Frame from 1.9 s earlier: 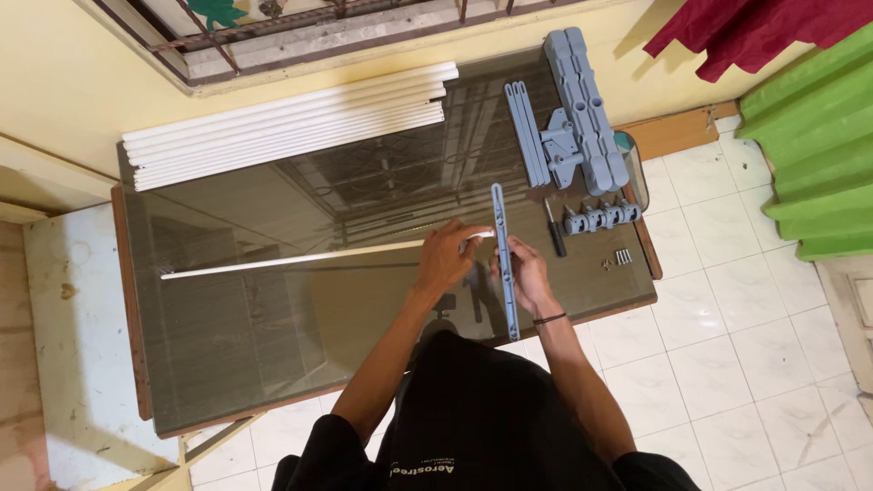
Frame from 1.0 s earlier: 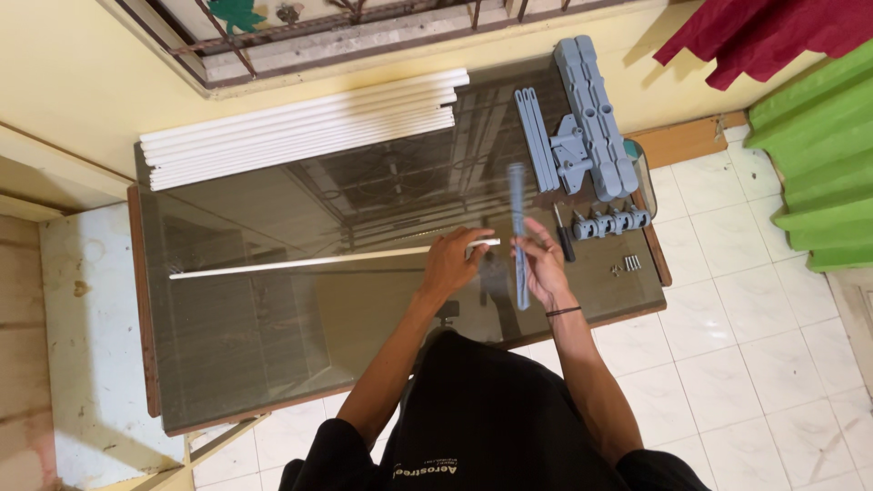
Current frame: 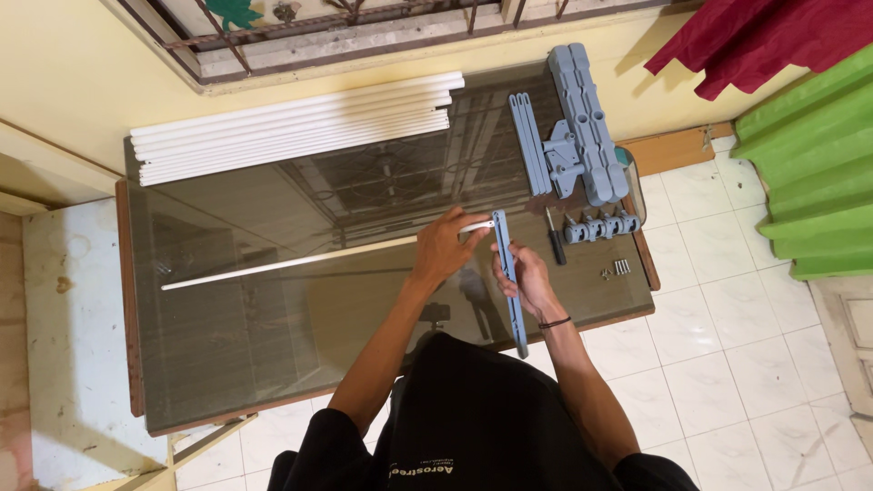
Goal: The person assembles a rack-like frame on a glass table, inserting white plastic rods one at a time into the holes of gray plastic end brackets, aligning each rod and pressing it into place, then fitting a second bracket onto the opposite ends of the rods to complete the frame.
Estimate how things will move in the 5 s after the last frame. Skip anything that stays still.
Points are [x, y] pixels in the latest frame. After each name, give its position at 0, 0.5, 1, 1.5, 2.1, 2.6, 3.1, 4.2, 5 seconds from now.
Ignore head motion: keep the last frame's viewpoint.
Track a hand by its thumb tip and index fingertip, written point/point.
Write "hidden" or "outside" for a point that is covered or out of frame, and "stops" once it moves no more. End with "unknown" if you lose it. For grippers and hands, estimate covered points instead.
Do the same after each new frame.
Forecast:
gray plastic end bracket: [511, 284] [518, 290] [524, 296] [534, 304] [532, 303] [532, 294] [527, 311] [521, 305] [529, 292]
thin white plastic rod: [327, 255] [329, 260] [336, 261] [343, 273] [345, 267] [350, 248] [337, 253] [316, 233] [295, 259]
left hand: [488, 231]/[486, 216] [493, 238]/[492, 226] [496, 238]/[498, 231] [501, 244]/[493, 249] [501, 237]/[500, 235] [494, 249]/[511, 240] [490, 245]/[502, 225] [493, 241]/[502, 228] [499, 224]/[495, 229]
right hand: [514, 242]/[493, 245] [515, 255]/[497, 247] [519, 245]/[502, 247] [528, 237]/[519, 266] [527, 230]/[519, 262] [532, 239]/[523, 264] [526, 226]/[511, 250] [530, 224]/[516, 256] [529, 215]/[517, 244]

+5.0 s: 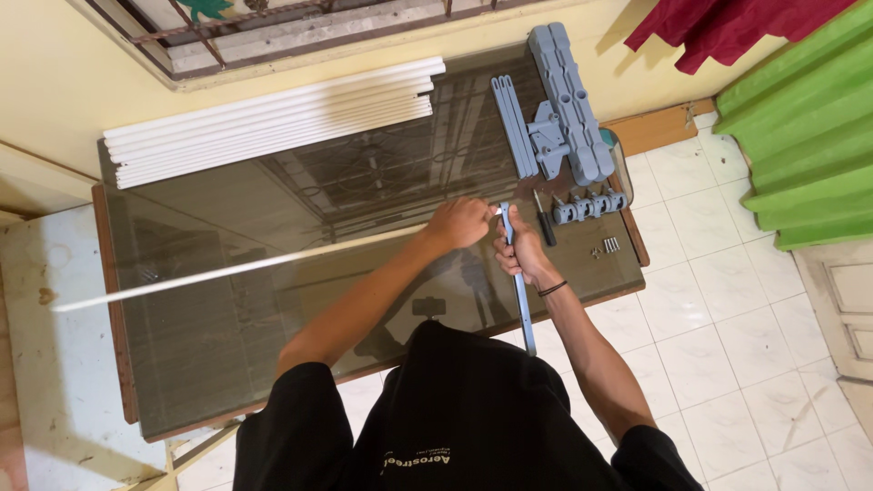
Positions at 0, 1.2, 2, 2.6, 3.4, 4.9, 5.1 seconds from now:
thin white plastic rod: [282, 259] [308, 262] [328, 233] [298, 236] [288, 234] [289, 248] [301, 256]
left hand: [487, 215]/[483, 220] [484, 225]/[464, 226] [487, 213]/[477, 220] [491, 225]/[500, 204] [494, 227]/[500, 208] [491, 226]/[497, 211] [491, 232]/[497, 218]

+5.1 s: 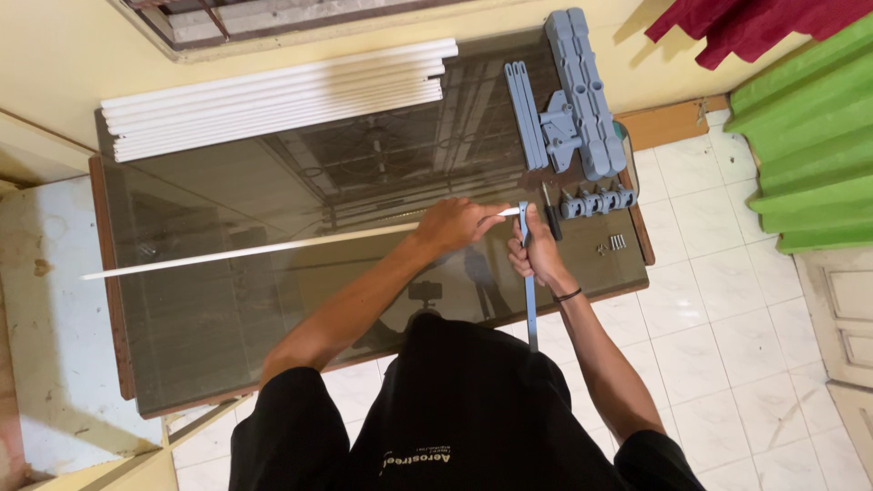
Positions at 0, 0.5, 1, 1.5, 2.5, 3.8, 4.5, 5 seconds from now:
gray plastic end bracket: [529, 278] [529, 277] [532, 281] [531, 282] [506, 273] [486, 223] stops
thin white plastic rod: [304, 243] [299, 248] [298, 246] [293, 249] [305, 250] [311, 223] stops
left hand: [500, 223]/[506, 209] [501, 221]/[507, 210] [496, 219]/[502, 207] [496, 219]/[501, 204] [474, 221]/[478, 216] [396, 144]/[386, 117] [383, 137]/[380, 121] [379, 132]/[380, 127]
right hand: [536, 202]/[522, 236] [534, 204]/[520, 237] [532, 198]/[520, 233] [526, 199]/[517, 233] [500, 210]/[486, 233] [470, 197]/[478, 186] [440, 181]/[440, 166] [438, 222]/[439, 210]

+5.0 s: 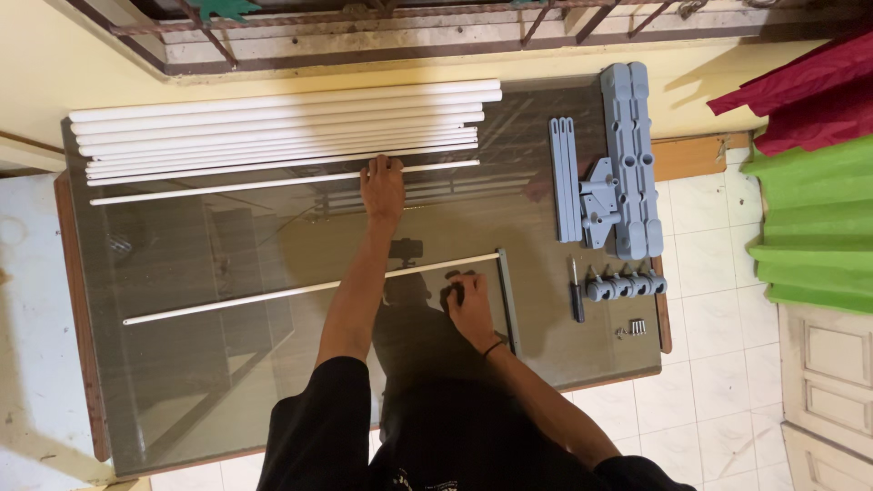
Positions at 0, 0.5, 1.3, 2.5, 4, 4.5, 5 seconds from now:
gray plastic end bracket: [507, 306] [507, 306] [507, 306] [507, 306] [534, 332] [557, 359] [560, 372]
thin white plastic rod: [312, 288] [312, 288] [312, 288] [312, 288] [342, 335] [361, 381] [356, 397]
thin white plastic rod: [285, 183] [286, 176] [287, 191] [273, 231] [337, 376] [354, 408] [357, 430]
thin white plastic rod: [282, 165] [287, 167] [309, 175] [289, 167] stops
left hand: [396, 173]/[398, 166] [392, 162]/[392, 156] [404, 172]/[419, 155] [377, 184]/[381, 169] [458, 358]/[472, 343] [487, 373]/[516, 357] [495, 378]/[527, 363]
right hand: [452, 291]/[455, 279] [452, 280]/[454, 268] [424, 239]/[422, 205] [441, 207]/[450, 182] [542, 316]/[527, 309] [567, 338]/[548, 320] [570, 348]/[544, 332]

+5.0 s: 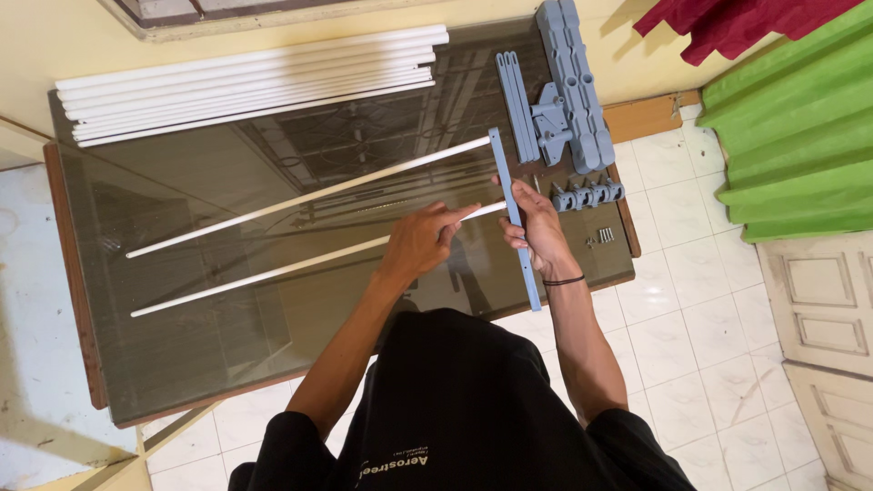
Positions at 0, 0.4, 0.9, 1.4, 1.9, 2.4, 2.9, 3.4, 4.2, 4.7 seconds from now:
gray plastic end bracket: [516, 220] [513, 220] [528, 218] [519, 229] [514, 227] [520, 220] [532, 217] [535, 217] [540, 203] [530, 210]
thin white plastic rod: [310, 198] [307, 195] [320, 177] [248, 69] [280, 36] [245, 203] [269, 211] [326, 186] [334, 183] [335, 167]
thin white plastic rod: [321, 259] [319, 264] [303, 282] [247, 282] [245, 273] [246, 256] [293, 263] [314, 258] [353, 242] [324, 236]
left hand: [453, 226]/[479, 203] [449, 227]/[477, 202] [444, 232]/[480, 202] [461, 239]/[492, 209] [452, 232]/[481, 206] [455, 231]/[487, 206] [464, 226]/[493, 204] [467, 222]/[499, 204] [462, 218]/[505, 188] [464, 219]/[502, 195]
right hand: [517, 184]/[494, 179] [517, 185]/[491, 180] [528, 182]/[516, 179] [518, 189]/[491, 184] [513, 186]/[487, 180] [522, 181]/[496, 177] [532, 179]/[511, 168] [533, 178]/[520, 165] [539, 165]/[520, 152] [532, 172]/[512, 161]

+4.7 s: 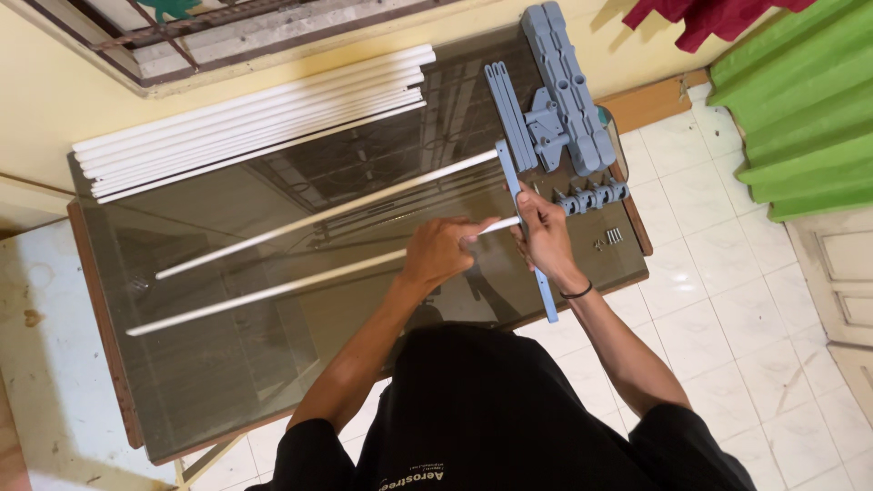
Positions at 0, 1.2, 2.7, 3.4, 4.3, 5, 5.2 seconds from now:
gray plastic end bracket: [527, 230] [522, 240] [517, 252] [516, 245] [505, 238] stops
thin white plastic rod: [329, 214] [319, 240] [317, 248] [318, 264] [311, 219] stops
thin white plastic rod: [327, 276] [339, 296] [333, 291] [324, 322] [323, 270] [315, 271] [317, 266]
left hand: [463, 245]/[497, 218] [492, 234]/[475, 258] [481, 241]/[482, 241] [485, 245]/[490, 233] [486, 227]/[477, 230] [477, 234]/[482, 230] [477, 231]/[482, 229]
right hand: [524, 194]/[505, 183] [518, 202]/[510, 228] [503, 210]/[498, 194] [505, 203]/[492, 188] [499, 198]/[487, 187] [495, 208]/[491, 192] [495, 204]/[490, 187]

